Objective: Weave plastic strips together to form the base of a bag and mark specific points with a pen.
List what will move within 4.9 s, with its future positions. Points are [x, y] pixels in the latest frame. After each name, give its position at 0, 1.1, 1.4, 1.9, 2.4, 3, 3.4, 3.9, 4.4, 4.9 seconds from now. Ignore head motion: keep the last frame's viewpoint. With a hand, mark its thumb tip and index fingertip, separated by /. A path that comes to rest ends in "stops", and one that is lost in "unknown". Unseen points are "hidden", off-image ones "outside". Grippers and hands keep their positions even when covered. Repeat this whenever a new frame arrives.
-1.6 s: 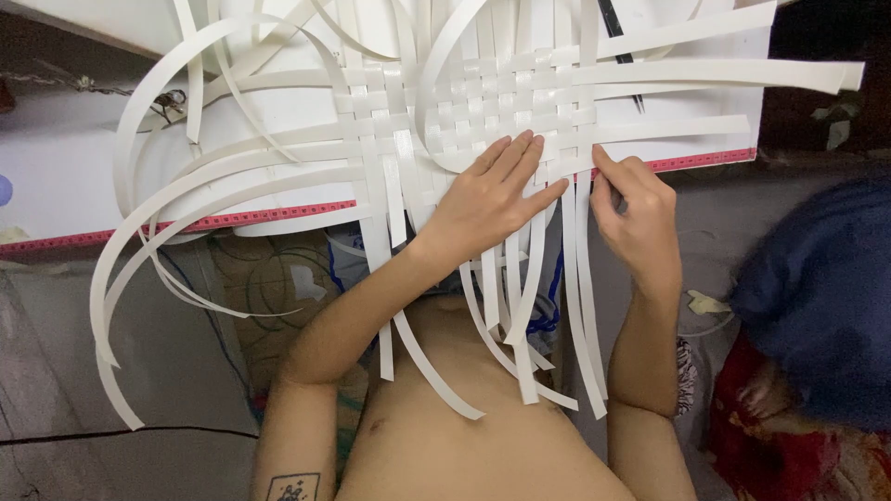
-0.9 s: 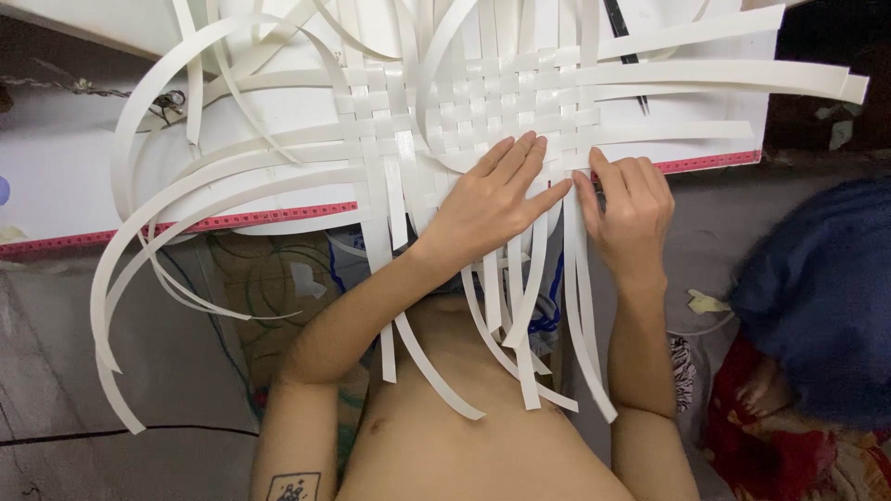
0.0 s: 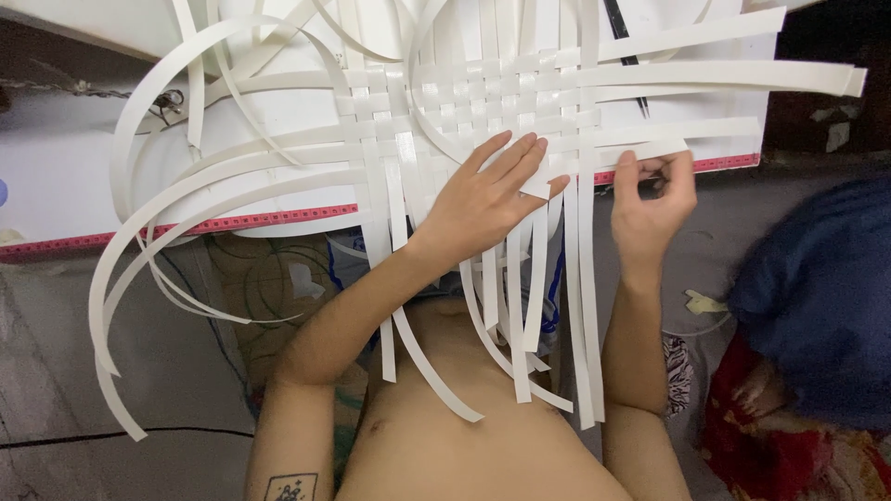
woven white plastic strips: [476, 120] [468, 118] [467, 120] [467, 120] [469, 120] [471, 126] [471, 128] [476, 132] [478, 138] [481, 138]
left hand: [539, 193]/[560, 181] [529, 187]/[536, 180] [526, 188]/[530, 184] [503, 181]/[515, 186] [502, 175]/[515, 179] [472, 160]/[486, 183] [494, 273]/[502, 268] [445, 236]/[459, 226] [433, 249]/[439, 246] [437, 241]/[448, 238]
right hand: [633, 150]/[637, 158] [576, 184]/[581, 154] [567, 183]/[581, 155] [564, 184]/[577, 157] [564, 186]/[563, 163] [581, 182]/[531, 179] [582, 183]/[530, 182] [584, 187]/[534, 186] [589, 192]/[538, 188] [590, 195]/[541, 189]

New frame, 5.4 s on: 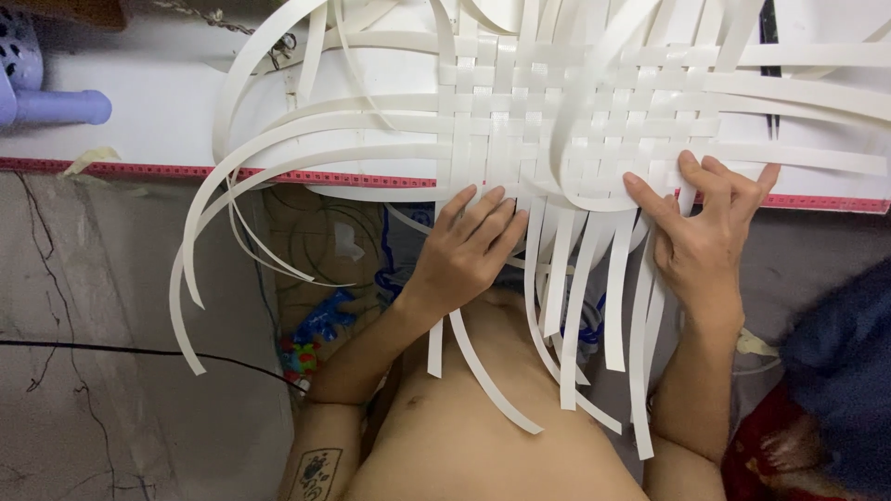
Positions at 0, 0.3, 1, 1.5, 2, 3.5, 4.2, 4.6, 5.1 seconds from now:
woven white plastic strips: [576, 116] [578, 114] [583, 113] [581, 111] [578, 105] [579, 93] stops
left hand: [510, 217]/[523, 216] [500, 219]/[510, 215] [496, 219]/[495, 173] [489, 217]/[511, 183] [467, 152]/[482, 131] outside outside outside outside/[481, 2]
right hand: [679, 191]/[629, 180] [683, 192]/[630, 181] [682, 190]/[634, 180] [684, 184]/[631, 175] [677, 184]/[631, 171] [676, 179]/[634, 164] [684, 182]/[639, 162] [703, 172]/[684, 129] [493, 193]/[496, 213]

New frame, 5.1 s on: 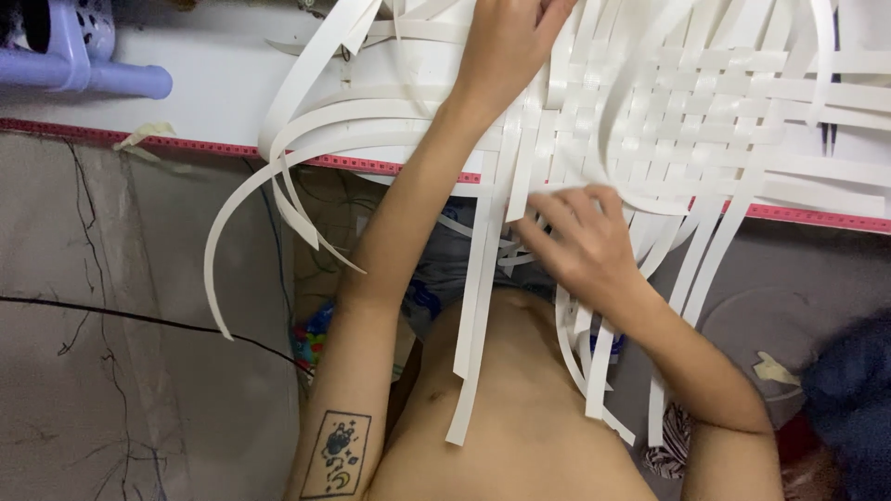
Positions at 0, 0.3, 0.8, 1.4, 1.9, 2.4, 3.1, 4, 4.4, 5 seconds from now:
woven white plastic strips: [626, 114] [627, 115] [640, 119] [644, 115] [638, 116] [638, 117] [639, 115] [646, 125] stops
left hand: outside/[535, 20] outside/[530, 21] outside/[537, 9] [530, 201]/[539, 179] [537, 235]/[551, 224] [528, 243]/[516, 246] [478, 208]/[485, 209] [465, 189]/[482, 200] [538, 212]/[552, 195] [525, 142]/[544, 160]
right hand: [532, 205]/[533, 225] [508, 148]/[540, 151] [539, 67]/[558, 56] [541, 77]/[565, 47] [544, 79]/[567, 56] [546, 80]/[578, 64] [549, 77]/[587, 71] [582, 63]/[592, 37] [567, 60]/[581, 38] [566, 52]/[581, 40]

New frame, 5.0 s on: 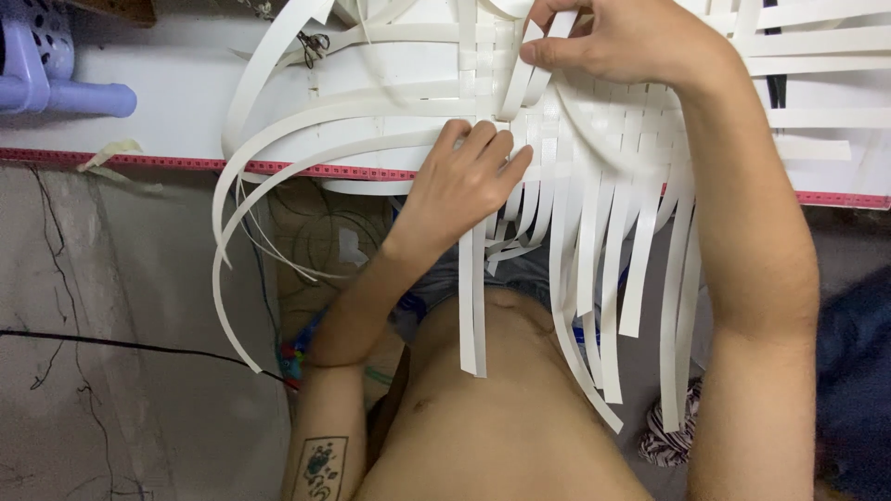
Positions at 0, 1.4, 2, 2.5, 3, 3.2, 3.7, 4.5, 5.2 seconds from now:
woven white plastic strips: [601, 114] [600, 107] [599, 104] [598, 103] [598, 96] [603, 93] [602, 90] [604, 91] [601, 83]
left hand: [491, 140]/[510, 157] [506, 156]/[514, 163] [509, 184]/[513, 171] [539, 116]/[512, 50] [541, 56]/[545, 84] [534, 56]/[538, 56] [525, 29]/[534, 43] [512, 146]/[498, 64] [461, 137]/[454, 141]
right hand: [523, 52]/[537, 41] [514, 44]/[525, 44] [514, 43]/[533, 45] [507, 60]/[497, 22] [567, 61]/[587, 34] [538, 127]/[536, 129] [525, 138]/[533, 119] [533, 127]/[527, 117] [519, 135]/[527, 124]

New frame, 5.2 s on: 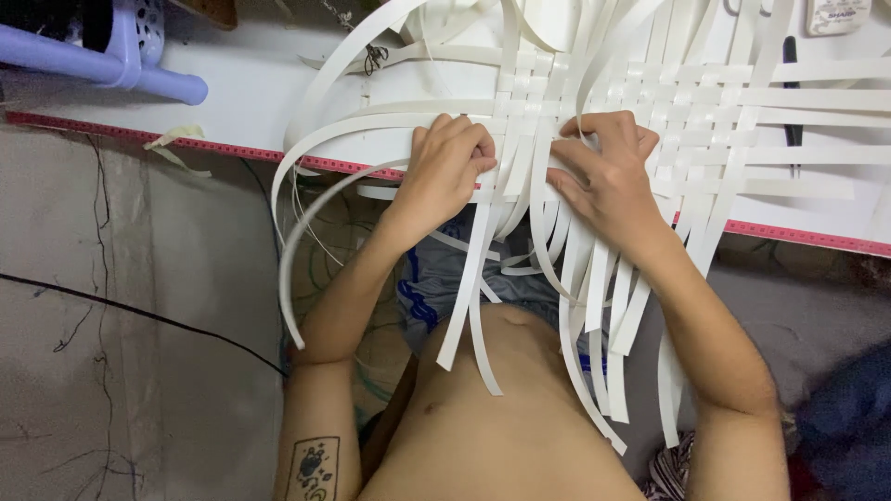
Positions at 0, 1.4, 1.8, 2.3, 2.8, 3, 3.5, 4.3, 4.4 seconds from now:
left hand: [493, 161]/[487, 164] [528, 184]/[540, 156] [526, 170]/[542, 158] [523, 166]/[542, 157] [524, 161]/[538, 157] [519, 160]/[535, 154] [516, 157]/[532, 153] [517, 128]/[518, 145] [525, 125]/[528, 153]
right hand: [547, 164]/[556, 155] [548, 166]/[554, 158] [552, 162]/[560, 159] [569, 155]/[557, 160] [606, 124]/[557, 152] [610, 117]/[565, 139] [632, 104]/[576, 106] [534, 173]/[532, 158] [544, 160]/[537, 164]

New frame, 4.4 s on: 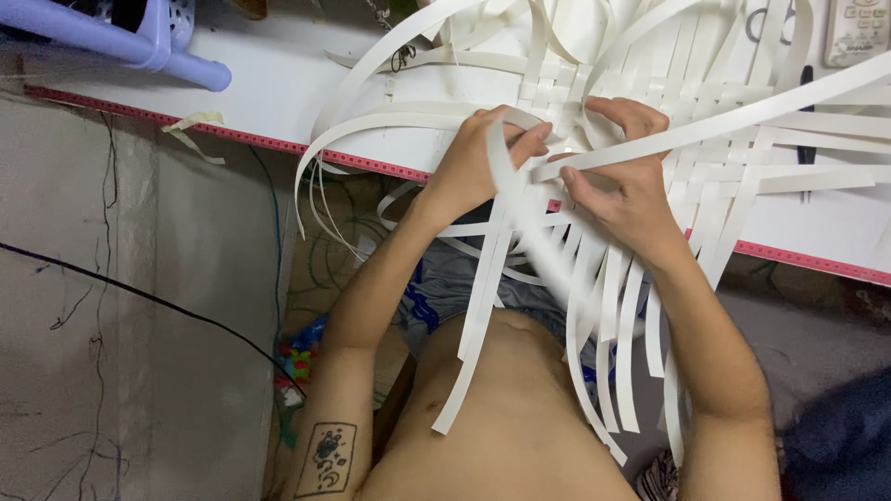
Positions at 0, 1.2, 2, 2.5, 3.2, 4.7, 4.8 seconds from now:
left hand: [547, 126]/[546, 156] [521, 185]/[552, 157] [539, 163]/[546, 160] [534, 174]/[561, 160] [527, 179]/[560, 158] [368, 139]/[367, 113] [369, 133]/[370, 110]
right hand: [564, 162]/[557, 165] [568, 172]/[587, 113] [544, 192]/[544, 158] [544, 171]/[556, 151] [535, 181]/[551, 165] [560, 163]/[562, 175] [576, 174]/[589, 184]

